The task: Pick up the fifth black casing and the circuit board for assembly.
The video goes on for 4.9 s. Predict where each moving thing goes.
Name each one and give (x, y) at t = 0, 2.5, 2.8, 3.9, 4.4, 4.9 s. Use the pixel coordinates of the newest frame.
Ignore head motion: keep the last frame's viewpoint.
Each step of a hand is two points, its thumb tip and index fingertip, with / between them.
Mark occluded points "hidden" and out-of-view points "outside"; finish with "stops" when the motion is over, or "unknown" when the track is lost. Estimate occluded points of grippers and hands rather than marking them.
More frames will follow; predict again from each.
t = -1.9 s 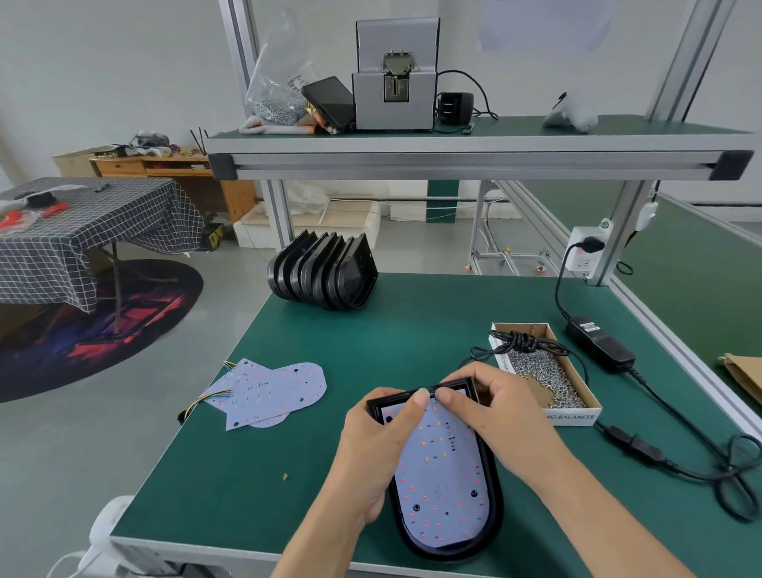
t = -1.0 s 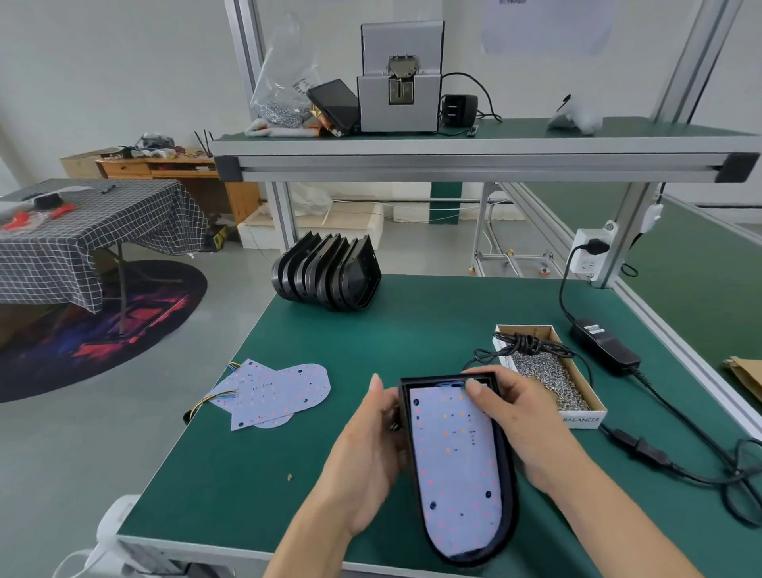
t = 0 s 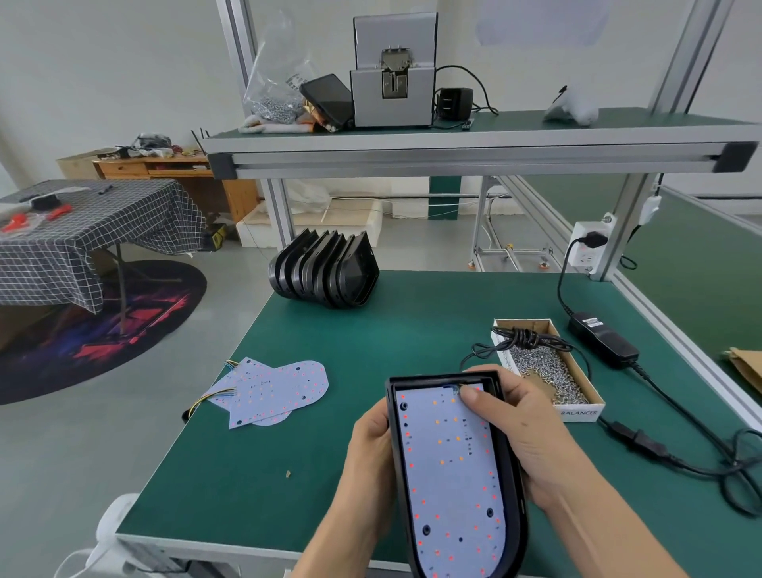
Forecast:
black casing with white circuit board: (455, 477) (485, 490) (443, 444) (476, 496) (479, 515) (498, 513)
left hand: (431, 425)/(439, 432) (413, 379)/(419, 382) (428, 360)/(437, 357) (468, 366)/(480, 365) (470, 370)/(487, 371) (487, 346)/(491, 337)
right hand: (454, 397)/(452, 386) (472, 449)/(460, 442) (541, 359)/(514, 337) (483, 444)/(472, 448) (491, 434)/(456, 424) (495, 447)/(476, 441)

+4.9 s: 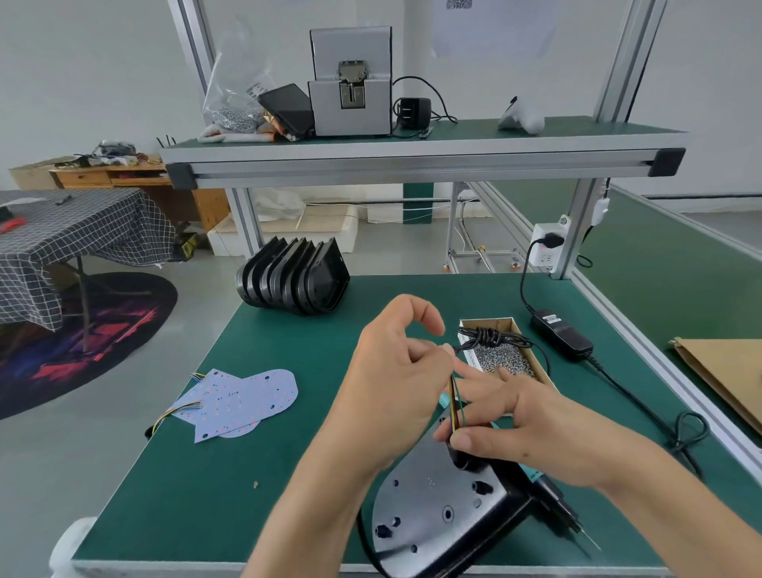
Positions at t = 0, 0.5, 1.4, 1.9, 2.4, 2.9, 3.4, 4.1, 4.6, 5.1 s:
black casing with white circuit board: (450, 505) (443, 497) (429, 449) (460, 433) (441, 445) (440, 452) (441, 448) (442, 462) (440, 469) (447, 465)
left hand: (439, 347)/(439, 337) (440, 346)/(439, 337) (369, 321)/(386, 320) (427, 372)/(435, 358) (428, 377)/(421, 361) (422, 383)/(419, 367) (413, 393)/(411, 361) (413, 397)/(420, 380) (417, 406)/(422, 366) (425, 416)/(421, 362)
right hand: (449, 443)/(432, 438) (451, 454)/(434, 444) (446, 437)/(446, 362) (474, 363)/(449, 329) (462, 363)/(437, 347) (447, 390)/(427, 343) (434, 399)/(416, 341) (436, 396)/(407, 355) (448, 420)/(408, 371) (443, 403)/(424, 354)

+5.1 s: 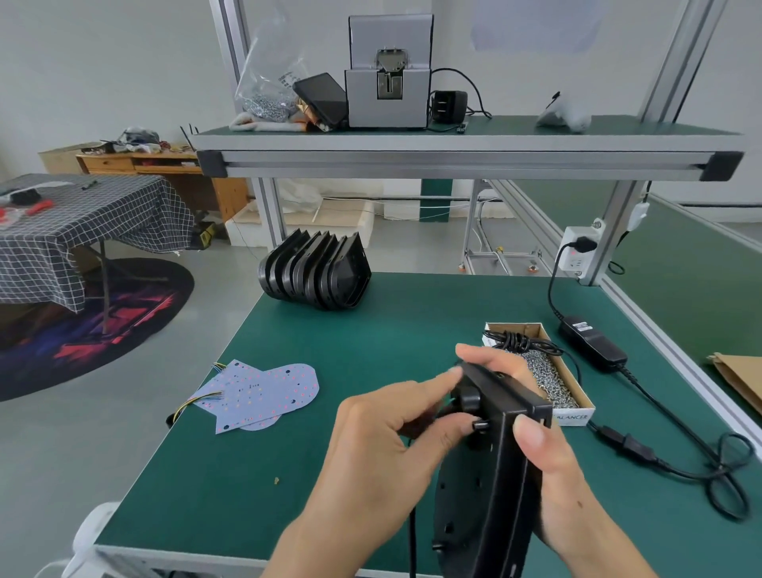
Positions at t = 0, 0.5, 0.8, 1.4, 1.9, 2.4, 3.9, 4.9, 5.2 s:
black casing with white circuit board: (491, 479) (466, 470) (473, 491) (486, 477) (492, 473) (478, 463) (458, 444) (429, 444) (429, 445)
teal electric screwdriver: hidden (550, 498) (550, 498) (550, 498) (550, 498) (550, 498) (550, 498) (550, 498) (523, 452)
left hand: (468, 425)/(464, 367) (449, 410)/(444, 438) (453, 418)/(444, 442) (458, 403)/(451, 436) (460, 398)/(456, 429) (428, 357)/(435, 392) (434, 426)/(442, 417) (407, 430)/(412, 436) (406, 428)/(403, 446)
right hand: (490, 413)/(461, 358) (471, 429)/(450, 394) (453, 443)/(441, 430) (472, 446)/(463, 422) (477, 446)/(466, 419) (463, 514)/(506, 350) (470, 377)/(470, 394) (441, 458)/(439, 448) (487, 461)/(505, 438)

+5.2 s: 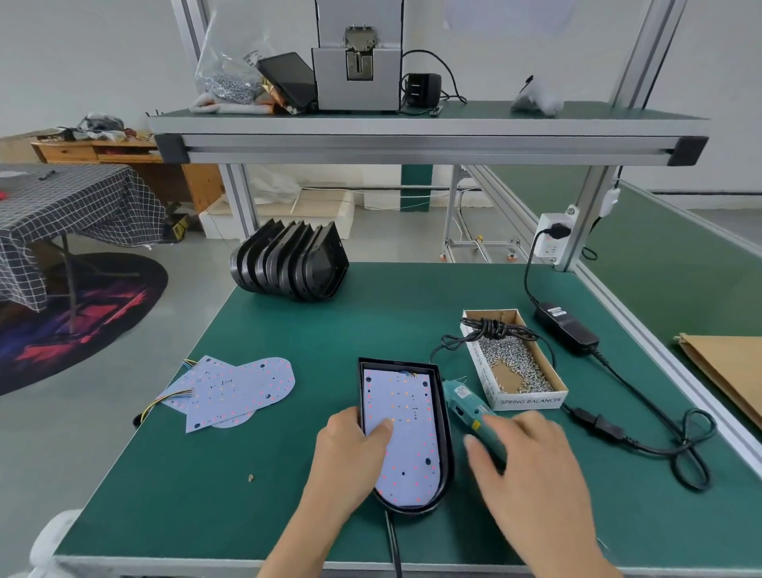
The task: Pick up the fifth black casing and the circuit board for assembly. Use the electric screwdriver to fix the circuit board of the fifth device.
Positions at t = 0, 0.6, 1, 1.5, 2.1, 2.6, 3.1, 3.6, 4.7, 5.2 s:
black casing with white circuit board: (405, 435) (425, 423) (448, 419) (461, 420) (461, 420) (461, 420) (461, 420) (461, 420) (461, 420) (445, 418)
teal electric screwdriver: (495, 439) (556, 402) (612, 416) (608, 438) (603, 434) (600, 433) (628, 410) (628, 405) (610, 409) (581, 400)
small silver screw: hidden hidden hidden hidden hidden hidden (453, 489) (479, 438) (465, 440) (450, 450)
left hand: (383, 418)/(380, 437) (399, 403)/(387, 424) (418, 394)/(398, 414) (478, 362)/(479, 364) (498, 369)/(501, 366) (498, 354)/(489, 371) (463, 437)/(458, 449) (477, 449)/(470, 448) (456, 460)/(442, 416) (423, 435)/(398, 455)
right hand: (464, 447)/(482, 424) (537, 390)/(533, 381) (592, 383)/(579, 364) (613, 399)/(594, 402) (604, 396)/(585, 398) (604, 393)/(587, 396) (651, 368)/(620, 376) (646, 354)/(619, 368) (623, 360)/(601, 374) (547, 361)/(546, 383)

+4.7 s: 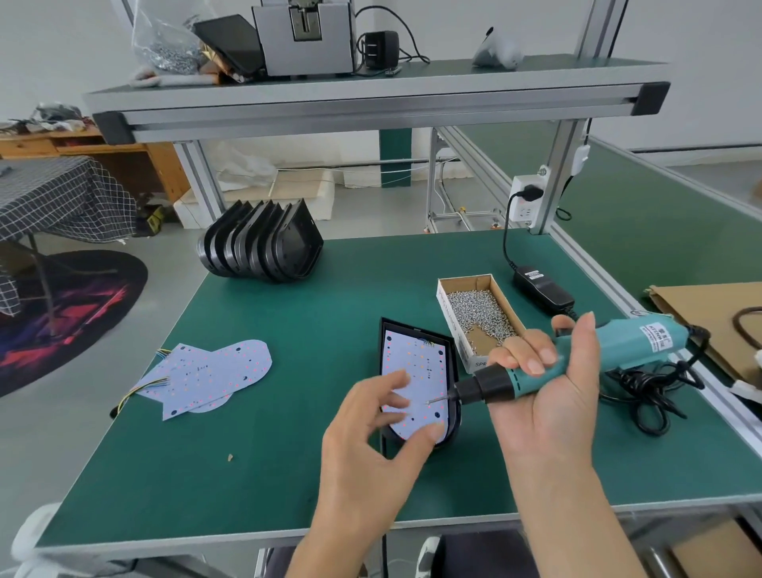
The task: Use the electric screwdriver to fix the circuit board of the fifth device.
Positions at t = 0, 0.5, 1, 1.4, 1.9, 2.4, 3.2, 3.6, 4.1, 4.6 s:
teal electric screwdriver: (569, 360) (545, 354) (529, 349) (523, 348) (517, 346) (508, 345) (515, 349) (542, 328) (581, 395) (591, 414)
small silver screw: (432, 402) (421, 414) (417, 416) (415, 416) (414, 416) (414, 418) hidden hidden hidden hidden
left hand: (424, 422)/(409, 381) (399, 402)/(374, 423) (396, 406)/(370, 422) (396, 407)/(371, 423) (396, 406)/(371, 424) (396, 405)/(370, 425) (399, 406)/(372, 425) (402, 401)/(372, 430) (460, 326)/(456, 336) (486, 340)/(491, 344)
right hand: (581, 312)/(560, 327) (512, 320)/(511, 341) (491, 320)/(487, 335) (484, 321)/(482, 333) (470, 325)/(472, 337) (457, 329)/(461, 339) (468, 327)/(462, 332) (493, 305)/(480, 312) (582, 360)/(558, 361) (604, 375)/(576, 375)

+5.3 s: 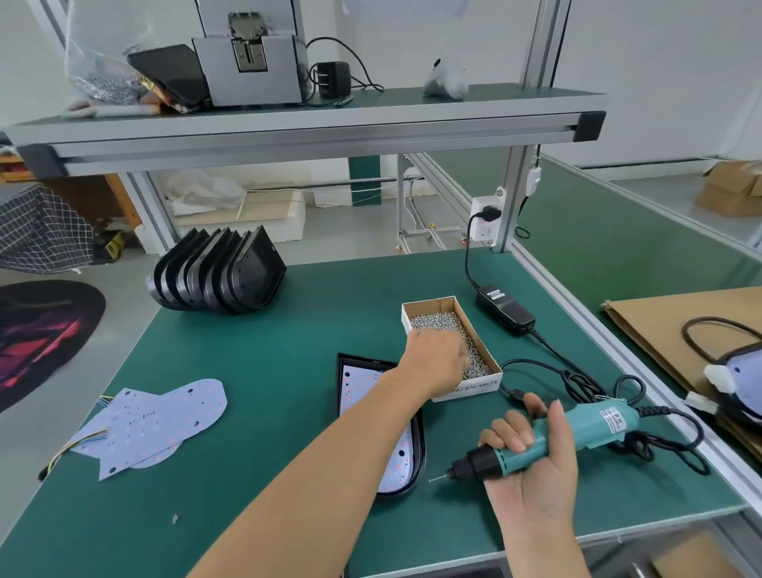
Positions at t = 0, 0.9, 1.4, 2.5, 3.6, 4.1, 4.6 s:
teal electric screwdriver: (548, 440) (527, 393) (521, 395) (509, 374) (480, 330) stops
small silver screw: hidden (378, 423) (375, 428) (381, 405) (353, 379) (349, 381) (345, 384)
left hand: (463, 352)/(458, 359) (372, 413)/(372, 440) (371, 410)/(371, 449) (332, 389)/(319, 388) (358, 389)/(350, 393) stops
right hand: (552, 399)/(529, 401) (542, 346)/(519, 349) (531, 347)/(509, 349) (511, 332)/(492, 337) (458, 299)/(443, 305) (447, 301)/(435, 306) (440, 305)/(433, 307)

